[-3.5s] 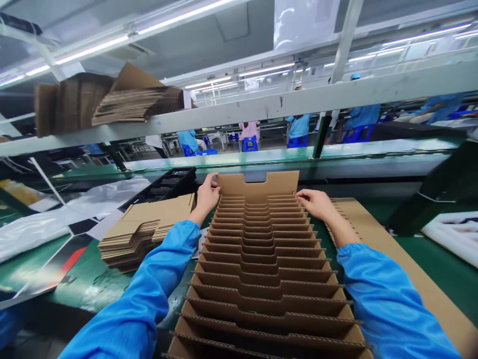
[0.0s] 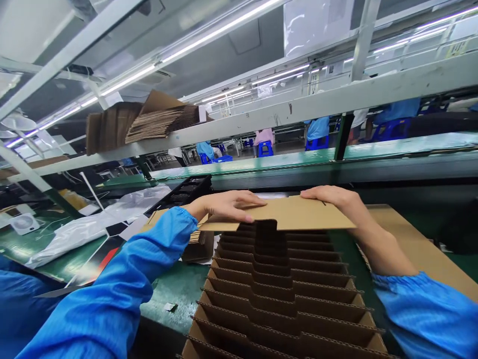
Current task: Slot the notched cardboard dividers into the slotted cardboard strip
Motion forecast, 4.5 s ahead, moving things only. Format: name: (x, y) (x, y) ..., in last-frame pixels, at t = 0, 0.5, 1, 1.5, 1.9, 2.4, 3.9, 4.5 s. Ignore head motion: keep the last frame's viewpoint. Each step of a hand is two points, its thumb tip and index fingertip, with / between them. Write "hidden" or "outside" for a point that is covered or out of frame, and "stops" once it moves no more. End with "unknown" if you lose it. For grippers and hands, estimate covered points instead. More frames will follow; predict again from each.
notched cardboard divider: (265, 212) (278, 183) (269, 182) (266, 185) (265, 185) (266, 186) (267, 194) (268, 203)
left hand: (253, 221)/(264, 206) (237, 193)/(233, 192) (233, 193)/(234, 192) (231, 197)/(233, 196) (231, 197)/(233, 198) (233, 199)/(232, 203) (243, 193)/(238, 183) (250, 198)/(242, 194)
right hand: (312, 201)/(299, 199) (305, 193)/(314, 192) (315, 192)/(311, 189) (311, 197)/(306, 196) (309, 195)/(305, 195) (310, 200)/(306, 200) (304, 188)/(306, 172) (302, 195)/(302, 198)

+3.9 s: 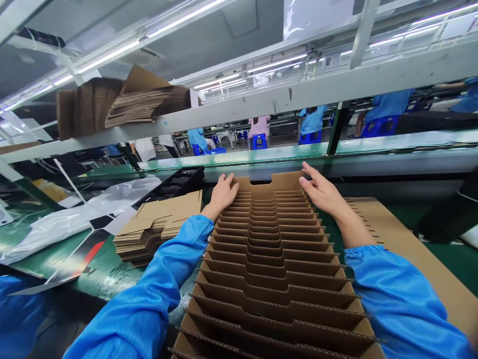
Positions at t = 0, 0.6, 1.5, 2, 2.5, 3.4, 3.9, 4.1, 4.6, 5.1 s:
notched cardboard divider: (263, 186) (263, 195) stops
notched cardboard divider: (164, 210) (164, 210) (171, 209) (170, 208) (223, 203) (267, 168) (263, 172) stops
left hand: (238, 185)/(233, 174) (245, 190)/(237, 186) (157, 227)/(172, 205) (158, 221)/(173, 199) (209, 218)/(227, 194) (233, 177)/(230, 175) (230, 181)/(229, 181) (230, 185)/(230, 184) (227, 182)/(230, 181) (229, 188)/(229, 192)
right hand: (301, 180)/(303, 165) (298, 187)/(297, 190) (298, 192)/(296, 191) (298, 192)/(296, 192) (294, 195)/(291, 171) (306, 181)/(306, 177) (306, 182)/(301, 179) (307, 182)/(303, 178) (308, 180)/(305, 177) (306, 178)/(302, 176)

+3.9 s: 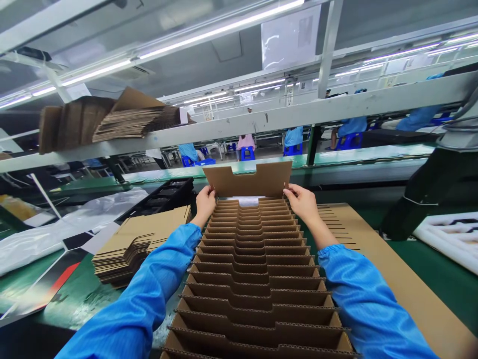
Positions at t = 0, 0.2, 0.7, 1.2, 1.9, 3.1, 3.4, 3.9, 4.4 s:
notched cardboard divider: (247, 182) (247, 182) (248, 181) (246, 182) (247, 182) (255, 185) (253, 186) (253, 191) (250, 192)
left hand: (217, 192)/(216, 191) (217, 195)/(217, 194) (214, 192)/(217, 192) (216, 199)/(217, 202) (221, 197)/(217, 202) (222, 197)/(221, 195) (220, 194)/(214, 171) (218, 193)/(220, 180) (216, 194)/(218, 185)
right hand: (285, 191)/(281, 188) (286, 190)/(283, 187) (287, 189)/(284, 186) (286, 186)/(283, 185) (286, 187)/(284, 187) (293, 195)/(292, 197) (292, 198)/(290, 199) (289, 206)/(286, 206) (286, 207)/(285, 207)

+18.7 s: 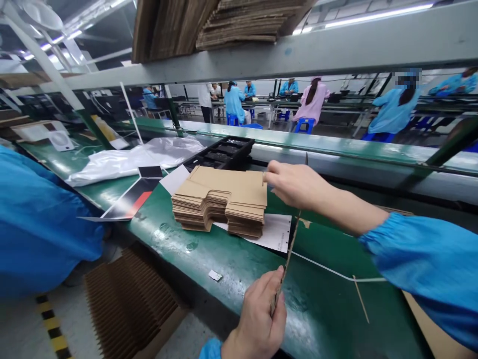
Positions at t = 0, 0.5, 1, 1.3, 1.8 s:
slotted cardboard strip: (292, 239) (292, 243) (292, 243) (293, 229) (287, 243)
notched cardboard divider: (226, 184) (225, 186) (224, 185) (226, 181) (215, 171)
left hand: (284, 298)/(287, 275) (281, 299)/(285, 268) (279, 296)/(282, 273) (279, 294)/(282, 265) (281, 294)/(285, 266)
right hand: (278, 187)/(270, 185) (260, 198)/(258, 203) (233, 200)/(235, 175) (215, 196)/(229, 179) (211, 186)/(218, 161)

